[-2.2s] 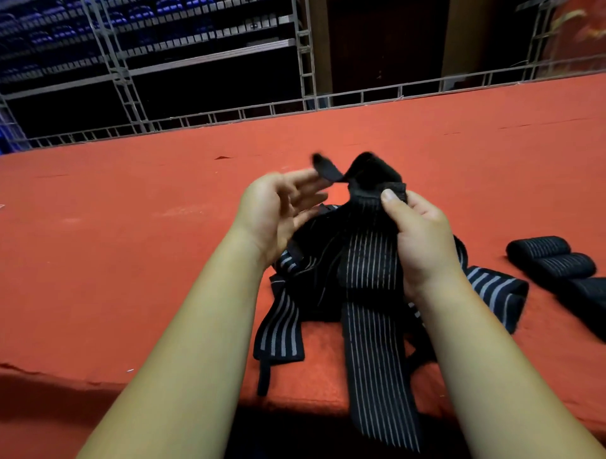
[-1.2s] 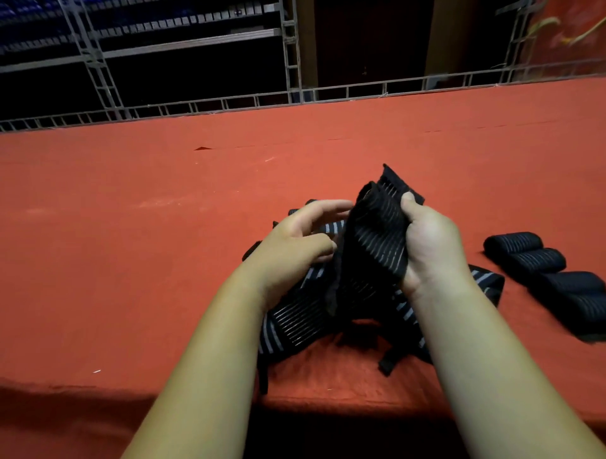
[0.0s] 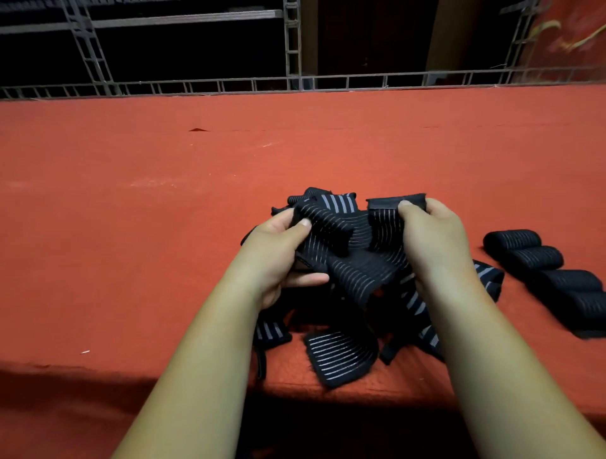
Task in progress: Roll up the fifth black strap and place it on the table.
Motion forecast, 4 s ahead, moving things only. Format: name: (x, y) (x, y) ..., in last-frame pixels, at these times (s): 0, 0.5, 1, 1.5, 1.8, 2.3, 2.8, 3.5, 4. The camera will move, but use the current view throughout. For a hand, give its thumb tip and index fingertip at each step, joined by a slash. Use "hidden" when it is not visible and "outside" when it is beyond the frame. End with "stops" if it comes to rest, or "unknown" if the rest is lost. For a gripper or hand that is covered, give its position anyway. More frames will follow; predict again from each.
black strap with thin pinstripes: (358, 254) (359, 254) (355, 274) (344, 257) (342, 260) (345, 265) (348, 268) (358, 230) (396, 178)
left hand: (310, 223)/(325, 216) (326, 253)/(326, 225) (324, 260)/(322, 232) (308, 229)/(312, 216) (313, 220)/(321, 208) (315, 226)/(344, 210) (322, 240)/(346, 224) (325, 167)/(331, 152) outside
right hand: (402, 202)/(393, 212) (362, 207)/(349, 210) (361, 218)/(356, 232) (363, 213)/(350, 211) (340, 232)/(332, 233) (341, 227)/(338, 233) (342, 227)/(340, 236) (382, 154)/(380, 175) outside/(436, 16)

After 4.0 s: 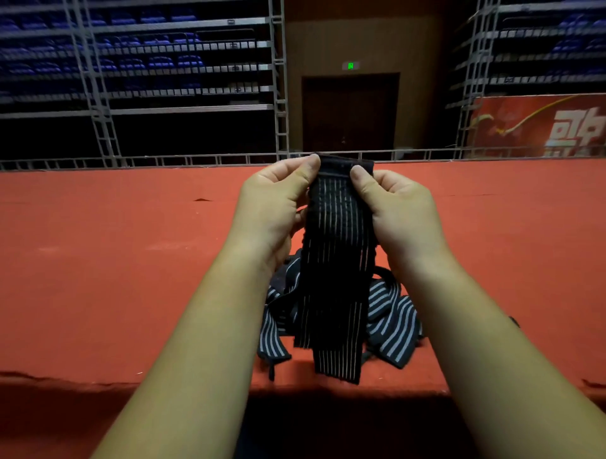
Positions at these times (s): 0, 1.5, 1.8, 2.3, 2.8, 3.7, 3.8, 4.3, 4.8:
black strap with thin pinstripes: (337, 246) (336, 322) (336, 312) (332, 307) (333, 306) (332, 298) (333, 300) (333, 296) (330, 289)
left hand: (316, 164)/(321, 167) (335, 304)/(338, 316) (332, 269)/(332, 271) (323, 269)/(329, 263) (322, 275)/(332, 268) (323, 268)/(327, 264) (324, 270)/(328, 265) (323, 271)/(322, 263) (320, 269)/(323, 255)
right hand: (356, 173)/(346, 191) (355, 268)/(350, 274) (351, 272)/(346, 272) (346, 270)/(340, 265) (344, 271)/(337, 270) (345, 257)/(338, 265) (346, 261)/(339, 266) (345, 269)/(346, 256) (347, 264)/(343, 262)

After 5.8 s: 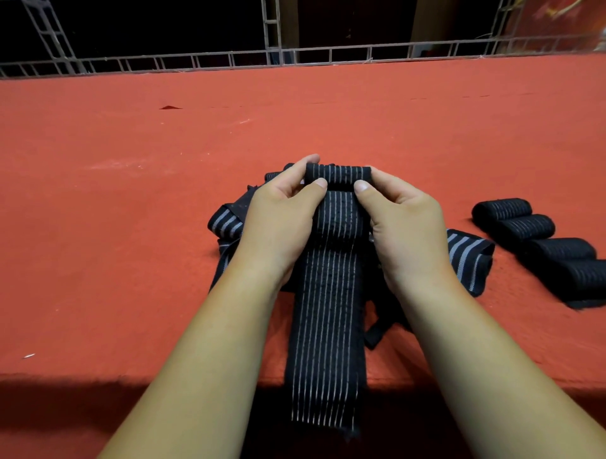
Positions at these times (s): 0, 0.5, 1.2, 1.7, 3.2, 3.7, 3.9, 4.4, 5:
black strap with thin pinstripes: (336, 218) (338, 215) (333, 212) (340, 214) (332, 204) (344, 206) (349, 201) (349, 200) (354, 194)
left hand: (321, 186)/(323, 159) (320, 181)/(314, 168) (310, 183)/(310, 169) (314, 187)/(327, 174) (305, 179)/(308, 159) (324, 193)/(327, 165) (323, 186)/(325, 161) (328, 181)/(331, 167) (329, 183)/(343, 166)
right hand: (360, 188)/(352, 173) (363, 183)/(362, 179) (373, 173)/(357, 188) (371, 173)/(350, 190) (344, 190)/(334, 190) (371, 172)/(351, 177) (372, 173)/(367, 164) (369, 187)/(377, 152) (378, 165)/(363, 162)

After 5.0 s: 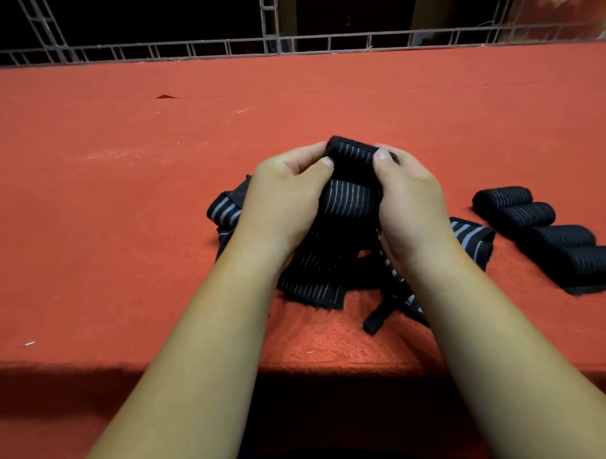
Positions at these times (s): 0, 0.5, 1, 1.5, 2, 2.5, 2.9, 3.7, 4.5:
black strap with thin pinstripes: (355, 180) (358, 178) (359, 179) (343, 178) (345, 182) (340, 185) (345, 182) (368, 185) (459, 188)
left hand: (329, 168)/(344, 152) (331, 186)/(354, 146) (343, 167)/(358, 147) (324, 169)/(334, 146) (337, 161)/(346, 182) (330, 192)/(346, 155) (329, 166)/(345, 179) (357, 205)/(361, 160) (463, 206)/(447, 181)
right hand: (380, 150)/(364, 148) (374, 174)/(375, 142) (367, 177)/(370, 141) (372, 145)/(338, 170) (361, 171)/(366, 141) (363, 152)/(343, 174) (364, 179)/(344, 179) (394, 162)/(375, 177) (505, 190)/(479, 161)

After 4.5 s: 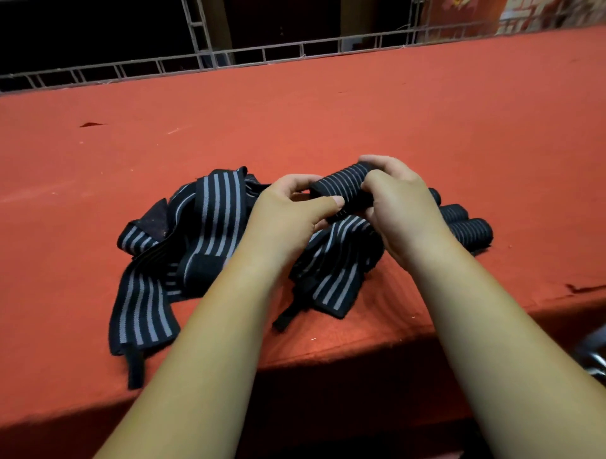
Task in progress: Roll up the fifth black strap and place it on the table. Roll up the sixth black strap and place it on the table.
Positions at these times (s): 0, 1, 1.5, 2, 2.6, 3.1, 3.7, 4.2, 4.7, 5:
black strap with thin pinstripes: (342, 186) (411, 180) stops
black strap with thin pinstripes: hidden hidden hidden hidden hidden hidden (233, 220) (239, 214) (239, 189) (236, 176)
black wrap with wide grey stripes: (217, 222) (217, 222) (217, 222) (217, 222) (217, 222) (201, 226) (116, 227) (133, 245) stops
left hand: (339, 203)/(326, 182) (411, 194)/(396, 176) (396, 180)/(372, 178) (305, 199)/(321, 193) (170, 220)/(147, 182) (191, 216)/(181, 221) (164, 221)/(163, 180) (229, 224)/(215, 210) (225, 202)/(226, 203) (214, 193)/(224, 169)
right hand: (370, 184)/(352, 161) (432, 186)/(425, 176) (439, 185)/(430, 166) (340, 178)/(317, 172) (249, 211)/(239, 193) (244, 214)/(223, 207) (247, 221)/(233, 212) (257, 204)/(251, 207) (272, 173)/(262, 183) (263, 143)/(248, 171)

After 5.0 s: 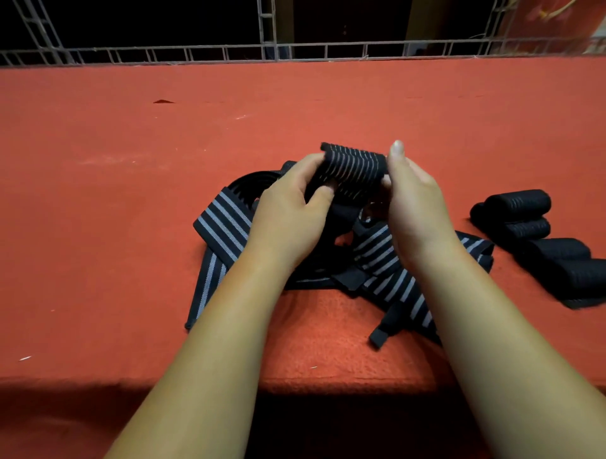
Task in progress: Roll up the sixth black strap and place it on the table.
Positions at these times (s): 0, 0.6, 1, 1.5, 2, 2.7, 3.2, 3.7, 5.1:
black strap with thin pinstripes: (350, 175) (375, 213) (376, 223) (357, 234) (351, 246) (366, 255) (377, 254) (381, 252) (375, 244)
left hand: (326, 189)/(340, 166) (327, 225)/(341, 211) (349, 216)/(333, 229) (340, 178)/(346, 183) (294, 178)/(307, 174) (359, 222)/(361, 209) (354, 170)/(374, 185) (342, 242)/(341, 224) (344, 225)/(373, 194)
right hand: (391, 144)/(360, 171) (384, 183)/(376, 185) (389, 195)/(379, 188) (376, 200)/(358, 194) (376, 207)/(381, 222) (390, 210)/(371, 215) (378, 194)/(366, 205) (397, 212)/(380, 218) (396, 193)/(381, 202)

